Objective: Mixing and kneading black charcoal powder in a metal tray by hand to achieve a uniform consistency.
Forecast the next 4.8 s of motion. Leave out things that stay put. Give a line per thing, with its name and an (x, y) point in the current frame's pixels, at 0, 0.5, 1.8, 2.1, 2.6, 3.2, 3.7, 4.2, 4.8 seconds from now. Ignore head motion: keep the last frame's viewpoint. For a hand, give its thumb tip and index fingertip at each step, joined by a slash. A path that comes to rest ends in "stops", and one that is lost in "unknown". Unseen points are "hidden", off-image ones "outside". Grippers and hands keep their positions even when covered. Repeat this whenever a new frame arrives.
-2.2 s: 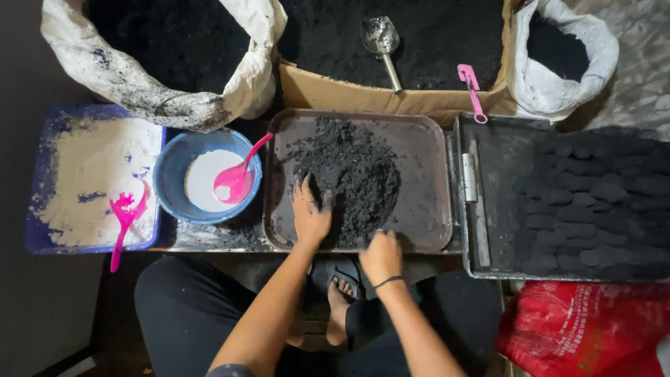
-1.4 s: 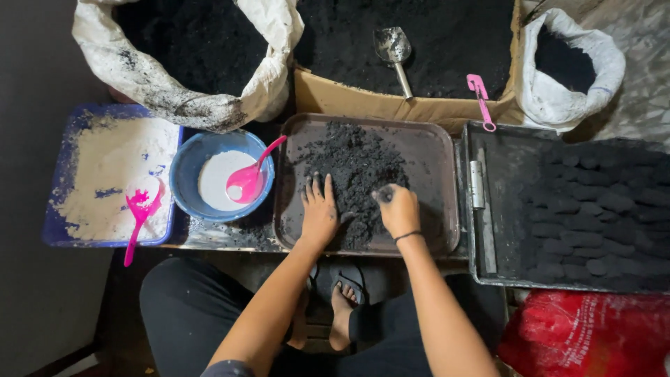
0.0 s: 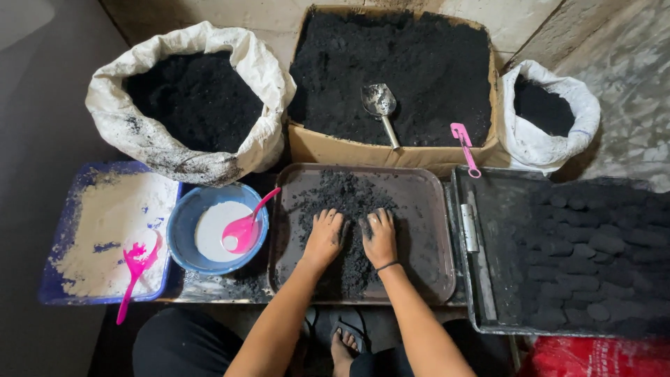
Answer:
left hand: (346, 226)/(340, 224) (349, 221)/(319, 190) (341, 226)/(341, 219) (353, 258)/(341, 208) (361, 250)/(340, 208) (343, 242)/(342, 213) (341, 245)/(339, 195) (326, 261)/(338, 205) (337, 252)/(341, 209)
right hand: (365, 221)/(368, 222) (359, 216)/(377, 194) (348, 237)/(352, 217) (345, 242)/(359, 207) (347, 239)/(356, 205) (362, 228)/(361, 214) (362, 237)/(367, 198) (373, 273)/(379, 208) (375, 253)/(378, 219)

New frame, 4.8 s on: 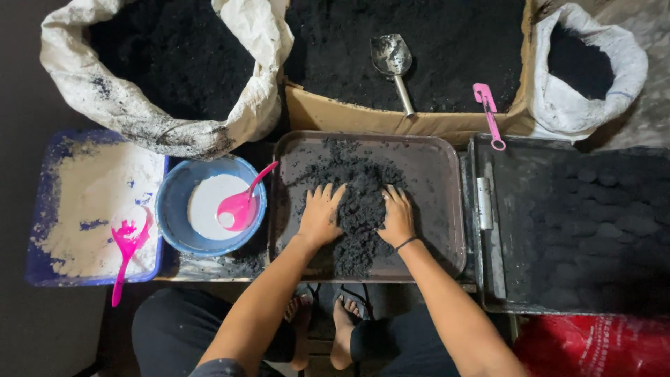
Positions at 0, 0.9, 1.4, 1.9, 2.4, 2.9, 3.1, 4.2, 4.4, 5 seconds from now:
damp black charcoal mixture: (358, 207) (353, 203) (354, 203) (358, 202) (357, 191) (361, 194) (361, 195) (357, 201) (359, 200) (354, 201)
left hand: (339, 230)/(344, 184) (328, 196)/(332, 178) (337, 197)/(339, 179) (337, 232)/(302, 189) (359, 227)/(331, 176) (356, 219)/(346, 180) (345, 217)/(347, 182) (337, 206)/(343, 188) (351, 209)/(346, 183) (295, 177)/(291, 163)
right hand: (379, 229)/(383, 194) (369, 213)/(378, 178) (374, 199)/(372, 179) (392, 241)/(421, 202) (349, 227)/(383, 177) (353, 219)/(374, 189) (364, 211)/(379, 183) (380, 202)/(379, 186) (375, 216)/(372, 177) (407, 178)/(419, 166)

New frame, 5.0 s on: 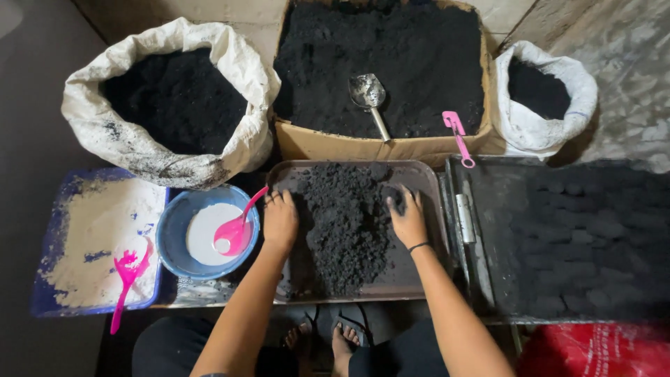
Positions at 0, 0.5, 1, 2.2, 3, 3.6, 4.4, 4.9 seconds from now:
left hand: (287, 204)/(283, 192) (306, 202)/(301, 198) (308, 202)/(308, 213) (336, 226)/(322, 230) (333, 209)/(318, 206) (334, 217)/(328, 197) (332, 212)/(341, 197) (321, 228)/(309, 203)
right hand: (389, 199)/(400, 187) (368, 180)/(373, 168) (367, 189)/(371, 189) (364, 200)/(374, 199) (366, 214)/(369, 205) (367, 217)/(371, 199) (367, 212)/(364, 199) (375, 267)/(392, 217)

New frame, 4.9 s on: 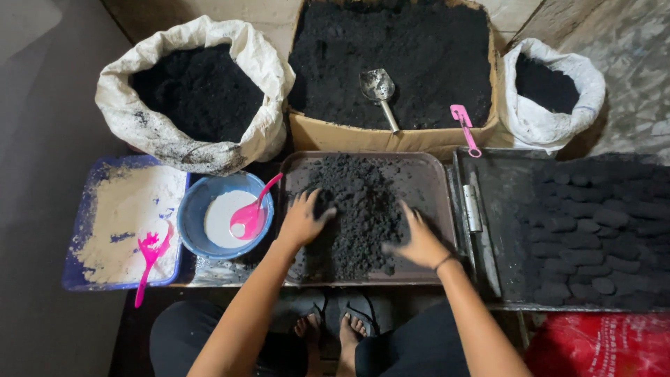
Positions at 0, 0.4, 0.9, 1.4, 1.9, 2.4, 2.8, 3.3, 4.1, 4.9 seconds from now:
left hand: (332, 212)/(320, 188) (341, 276)/(330, 207) (350, 259)/(334, 200) (341, 249)/(336, 210) (333, 226)/(331, 195) (353, 247)/(335, 184) (304, 277)/(310, 216) (332, 257)/(326, 207) (330, 273)/(324, 211) (347, 218)/(316, 181)
right hand: (383, 249)/(400, 203) (379, 269)/(387, 210) (365, 254)/(372, 199) (369, 239)/(370, 207) (375, 223)/(374, 199) (357, 237)/(367, 185) (383, 278)/(388, 212) (363, 260)/(377, 212) (358, 271)/(365, 207) (379, 204)/(393, 181)

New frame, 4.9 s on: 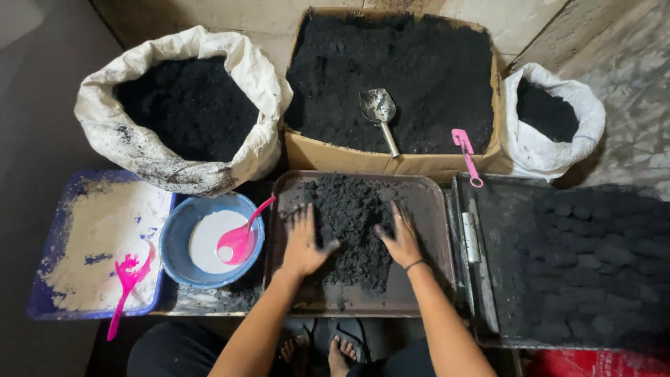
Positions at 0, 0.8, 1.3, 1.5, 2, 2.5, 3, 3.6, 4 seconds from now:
left hand: (341, 246)/(310, 205) (332, 262)/(326, 213) (335, 264)/(328, 221) (337, 264)/(328, 224) (341, 254)/(329, 231) (345, 258)/(326, 221) (312, 293)/(311, 227) (331, 278)/(316, 220) (331, 269)/(322, 227)
right hand: (375, 229)/(390, 204) (338, 240)/(358, 203) (341, 243)/(366, 211) (345, 242)/(368, 212) (351, 231)/(360, 215) (354, 230)/(368, 206) (376, 301)/(389, 237) (358, 277)/(373, 219) (363, 270)/(363, 221)

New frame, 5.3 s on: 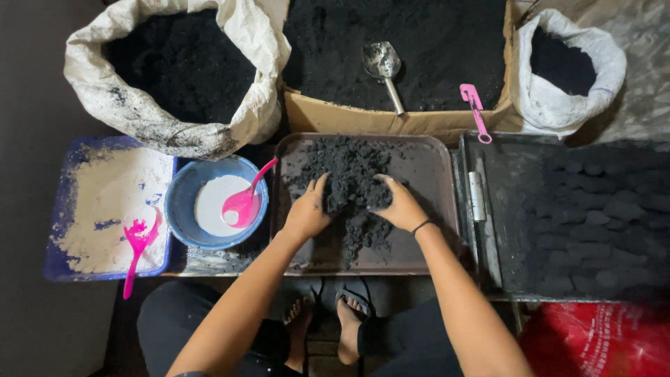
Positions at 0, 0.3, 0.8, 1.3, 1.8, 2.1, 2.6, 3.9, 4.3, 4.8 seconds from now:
left hand: (321, 215)/(326, 173) (339, 210)/(342, 175) (330, 205)/(330, 186) (297, 254)/(297, 203) (325, 240)/(307, 196) (331, 245)/(314, 199) (313, 250)/(308, 205) (347, 238)/(332, 187) (354, 228)/(337, 183) (342, 215)/(339, 179)
right hand: (372, 208)/(376, 176) (359, 190)/(370, 169) (363, 187)/(377, 179) (390, 252)/(404, 199) (372, 248)/(391, 197) (365, 244)/(389, 210) (379, 246)/(391, 205) (344, 213)/(373, 185) (347, 209)/(371, 184) (358, 198)/(366, 172)

